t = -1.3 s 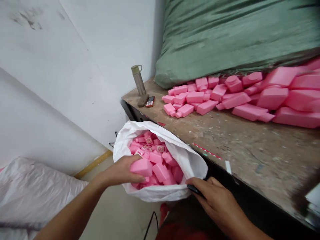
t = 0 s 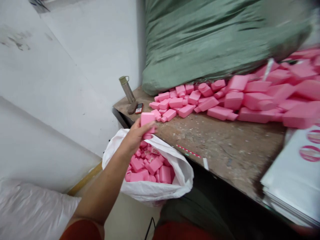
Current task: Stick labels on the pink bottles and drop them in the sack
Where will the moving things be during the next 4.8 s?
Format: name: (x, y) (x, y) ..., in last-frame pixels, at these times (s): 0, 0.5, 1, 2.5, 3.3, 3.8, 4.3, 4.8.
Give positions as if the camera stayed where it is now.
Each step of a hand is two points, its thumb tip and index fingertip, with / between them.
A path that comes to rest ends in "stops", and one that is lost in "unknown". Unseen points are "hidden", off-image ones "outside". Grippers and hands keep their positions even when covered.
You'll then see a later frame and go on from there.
pink plastic bottle: (147, 123) hidden hidden hidden hidden hidden hidden outside

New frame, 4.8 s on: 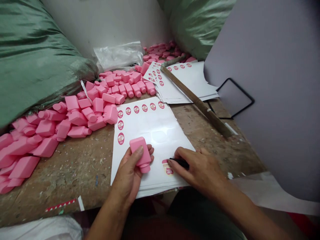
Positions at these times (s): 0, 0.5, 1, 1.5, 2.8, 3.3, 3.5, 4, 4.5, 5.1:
pink plastic bottle: (141, 153) (152, 162) (155, 170) (156, 170) hidden hidden hidden hidden hidden hidden
pink plastic bottle: (63, 130) (63, 130) (63, 130) (63, 130) hidden hidden hidden (172, 179) (184, 188) (156, 150)
small black knife: (179, 163) (193, 164) (186, 162) (186, 161) hidden (201, 151) (211, 157) (198, 162) (198, 162) (195, 161)
pink and cream label: (168, 167) (167, 171) (161, 170) (160, 169) hidden hidden hidden hidden hidden hidden
left hand: (141, 145)/(142, 142) (148, 151)/(151, 145) (139, 150)/(156, 147) (149, 155)/(158, 150) (29, 221)/(38, 194) (70, 128)/(65, 124) (70, 130)/(59, 125) (165, 186)/(172, 166) (179, 199)/(192, 172) (160, 143)/(159, 141)
right hand: (171, 159)/(178, 163) (175, 159)/(172, 154) (166, 158)/(159, 153) (166, 158)/(160, 152) unknown

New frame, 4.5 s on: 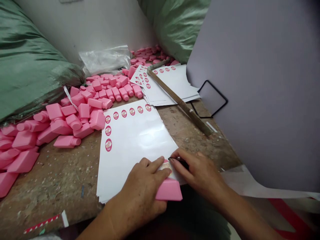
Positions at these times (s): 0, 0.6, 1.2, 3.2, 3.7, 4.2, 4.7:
pink plastic bottle: (168, 190) (139, 155) (149, 166) outside hidden hidden hidden
pink plastic bottle: (6, 183) (6, 183) (6, 183) (6, 183) outside (80, 183) (171, 182)
small black knife: (181, 162) (178, 162) hidden hidden hidden hidden (194, 163)
pink and cream label: (166, 165) (166, 167) (174, 167) hidden hidden hidden hidden
left hand: (164, 201)/(175, 172) (143, 147)/(144, 145) (142, 150)/(151, 148) outside/(86, 222) (8, 179)/(4, 178) unknown
right hand: (174, 159)/(173, 163) (169, 159)/(177, 165) (180, 159)/(174, 147) unknown

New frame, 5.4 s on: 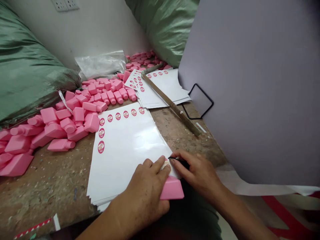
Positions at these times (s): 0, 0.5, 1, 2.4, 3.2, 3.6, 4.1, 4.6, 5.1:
pink plastic bottle: (171, 189) (172, 189) (171, 189) (170, 189) (141, 156) (140, 175) (119, 224) (123, 212) (131, 189)
small black knife: (180, 161) (179, 162) (179, 161) (180, 160) hidden hidden (173, 173) (178, 176) (172, 176)
pink and cream label: (166, 164) (166, 164) (166, 164) (166, 164) (171, 167) (163, 177) (156, 184) (156, 180) (150, 181)
left hand: (164, 201)/(169, 168) (164, 200)/(168, 165) (164, 200)/(168, 166) (163, 201)/(168, 167) (148, 152)/(147, 148) (148, 166)/(148, 156) outside/(152, 180) (146, 224)/(151, 176) (128, 163)/(137, 156)
right hand: (174, 159)/(172, 160) (174, 158)/(172, 161) (174, 158)/(171, 159) (174, 157)/(170, 157) (178, 158)/(186, 166) (170, 163)/(161, 152) (161, 170)/(158, 166) (158, 170)/(164, 179) (154, 174)/(151, 162)

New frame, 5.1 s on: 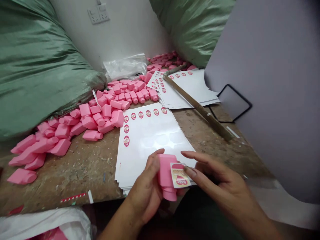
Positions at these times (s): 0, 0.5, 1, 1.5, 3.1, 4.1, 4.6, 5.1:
small black knife: (204, 173) (196, 172) (200, 167) (203, 162) hidden (206, 145) (210, 136) (217, 129)
white label sheet: (151, 141) (151, 141) (151, 141) (151, 141) (151, 141) (159, 146) (158, 144) (123, 71)
long wooden stick: (197, 107) (197, 107) (197, 107) (197, 107) (197, 107) (197, 107) (197, 107) (191, 101)
pink and cream label: (180, 175) (172, 171) (172, 170) (171, 174) hidden hidden hidden hidden
left hand: (158, 155)/(164, 151) (152, 154)/(164, 153) (156, 156)/(164, 154) (177, 171)/(164, 155) (90, 143)/(95, 131) (136, 178)/(133, 156) (147, 179)/(154, 152) (96, 89)/(100, 83)
right hand: (185, 168)/(180, 157) (177, 165)/(172, 156) (178, 165)/(172, 156) (187, 160)/(181, 147) unknown

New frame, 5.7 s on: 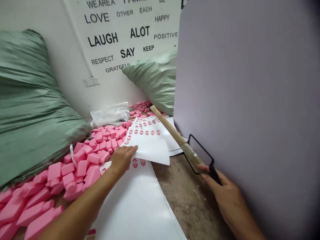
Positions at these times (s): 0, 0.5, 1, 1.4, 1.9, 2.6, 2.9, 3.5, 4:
pink plastic bottle: (92, 177) (92, 177) (93, 175) (94, 210) outside outside outside outside outside
small black knife: (214, 175) (205, 184) (180, 206) (153, 231) outside outside outside outside outside
white label sheet: (147, 143) (161, 137) (159, 141) stops
long wooden stick: (178, 139) (170, 153) (169, 160) stops
left hand: (131, 153)/(137, 149) (163, 164)/(159, 150) (94, 183)/(90, 175) (91, 220)/(83, 201) outside/(103, 230) outside/(112, 229) outside/(111, 228) (105, 239)/(110, 229) outside/(118, 239)
right hand: (202, 172)/(199, 166) (198, 181)/(193, 176) unknown

